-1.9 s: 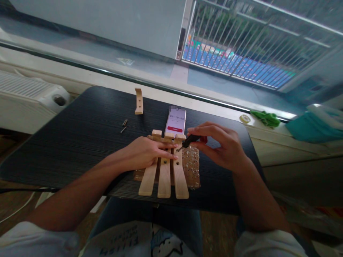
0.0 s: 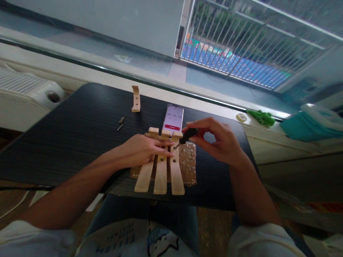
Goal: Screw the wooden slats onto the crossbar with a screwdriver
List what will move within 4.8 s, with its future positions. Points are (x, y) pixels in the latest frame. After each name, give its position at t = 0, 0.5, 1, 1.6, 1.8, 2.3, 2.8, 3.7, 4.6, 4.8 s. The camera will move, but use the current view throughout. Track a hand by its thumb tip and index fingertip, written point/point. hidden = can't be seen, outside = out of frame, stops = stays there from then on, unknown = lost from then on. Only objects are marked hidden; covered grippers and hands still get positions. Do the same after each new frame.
right hand: (191, 139)/(185, 128) (186, 140)/(186, 128) (184, 140)/(187, 128) (192, 139)/(184, 128) (193, 137)/(186, 128) (191, 137)/(187, 127) (189, 138)/(189, 127) (184, 140)/(184, 133) (191, 137)/(178, 127) (191, 137)/(180, 127)

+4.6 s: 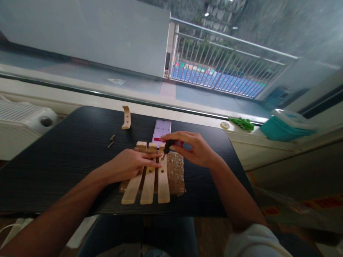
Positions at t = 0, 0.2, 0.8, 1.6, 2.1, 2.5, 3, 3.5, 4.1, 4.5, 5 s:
right hand: (171, 147)/(159, 139) (171, 146)/(160, 140) (170, 146)/(161, 139) (167, 147)/(162, 138) (165, 148)/(164, 140) (166, 148)/(167, 141) (165, 151)/(167, 142) (171, 149)/(164, 142) (168, 151)/(162, 142) (166, 151)/(166, 142) (165, 148)/(166, 143)

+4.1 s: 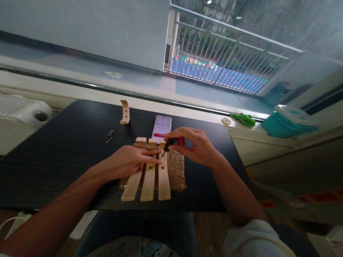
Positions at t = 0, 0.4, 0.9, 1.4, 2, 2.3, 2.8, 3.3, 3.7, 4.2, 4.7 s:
right hand: (169, 147)/(163, 139) (167, 147)/(167, 138) (166, 145)/(166, 140) (172, 144)/(163, 139) (169, 145)/(167, 139) (167, 145)/(169, 139) (165, 146)/(170, 140) (172, 146)/(165, 140) stops

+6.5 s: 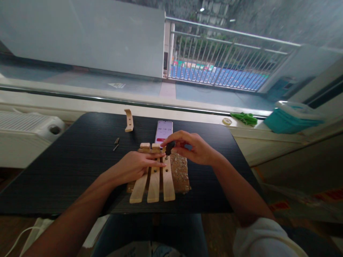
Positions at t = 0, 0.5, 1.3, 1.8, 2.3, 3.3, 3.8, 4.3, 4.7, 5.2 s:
right hand: (171, 150)/(164, 145) (169, 152)/(163, 147) (167, 154)/(167, 145) (165, 153)/(169, 144) (169, 152)/(166, 145) (169, 150)/(161, 146) (168, 153)/(165, 144) (166, 155)/(169, 145) stops

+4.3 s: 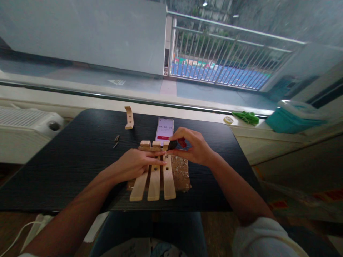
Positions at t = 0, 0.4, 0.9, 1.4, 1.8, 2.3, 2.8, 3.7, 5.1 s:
right hand: (167, 153)/(170, 143) (165, 153)/(171, 143) (167, 153)/(167, 145) (169, 152)/(163, 144) (168, 151)/(167, 141) (167, 152)/(169, 141) (166, 152)/(171, 142) (175, 145)/(168, 139) (171, 148)/(168, 141)

